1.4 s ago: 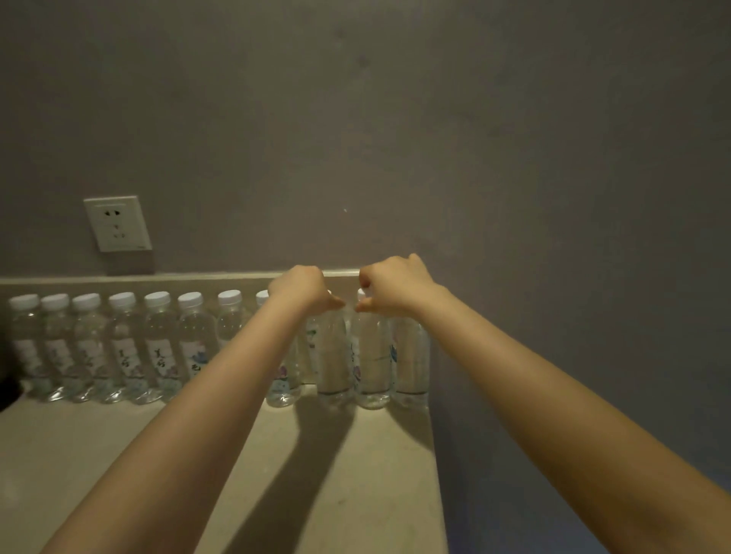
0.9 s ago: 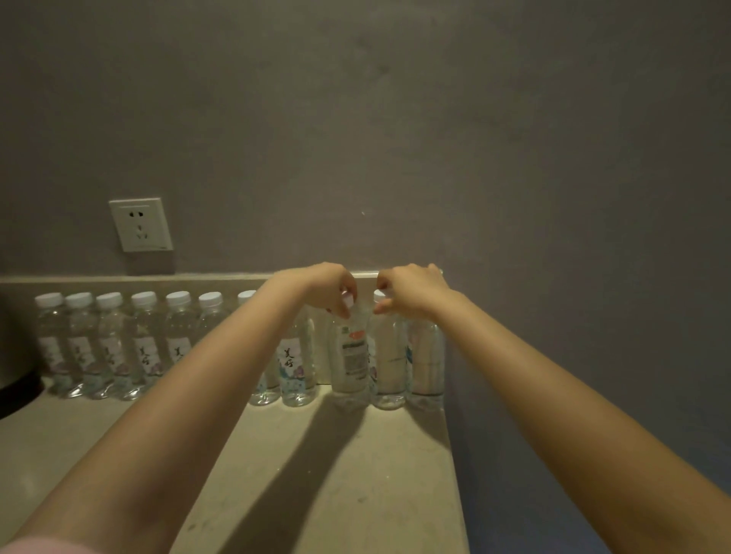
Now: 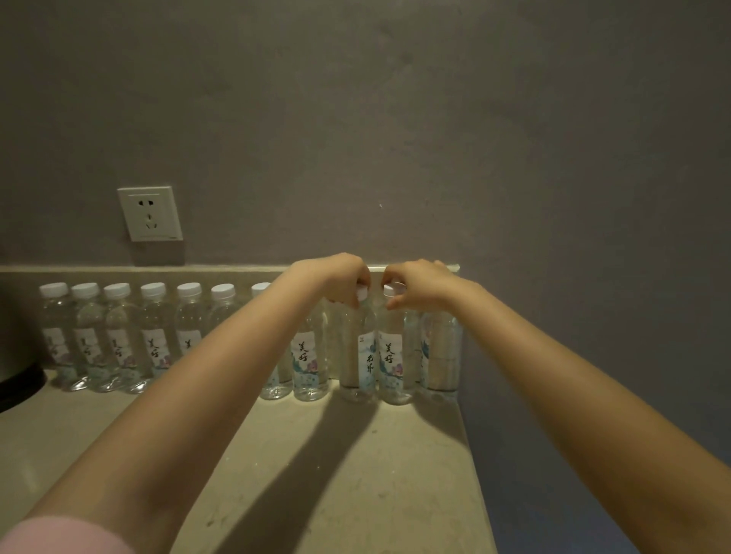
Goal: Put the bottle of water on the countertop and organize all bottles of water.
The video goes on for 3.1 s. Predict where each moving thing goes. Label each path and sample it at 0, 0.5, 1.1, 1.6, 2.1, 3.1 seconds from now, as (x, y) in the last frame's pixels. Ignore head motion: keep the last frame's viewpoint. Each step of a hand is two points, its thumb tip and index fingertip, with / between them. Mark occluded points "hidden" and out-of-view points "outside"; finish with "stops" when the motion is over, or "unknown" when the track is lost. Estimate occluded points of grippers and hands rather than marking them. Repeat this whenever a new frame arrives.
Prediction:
clear water bottle with white cap: (441, 345) (441, 345) (441, 345) (441, 345) (440, 345) (422, 345)
left hand: (354, 303)/(361, 295) (366, 307)/(348, 299) (349, 306)/(349, 289) (353, 304)/(353, 282) (408, 286)/(394, 283) (388, 296)/(388, 286)
right hand: (383, 301)/(380, 281) (382, 302)/(395, 285) (371, 300)/(369, 278) (374, 294)/(378, 272) (430, 290)/(445, 284) (415, 306)/(407, 282)

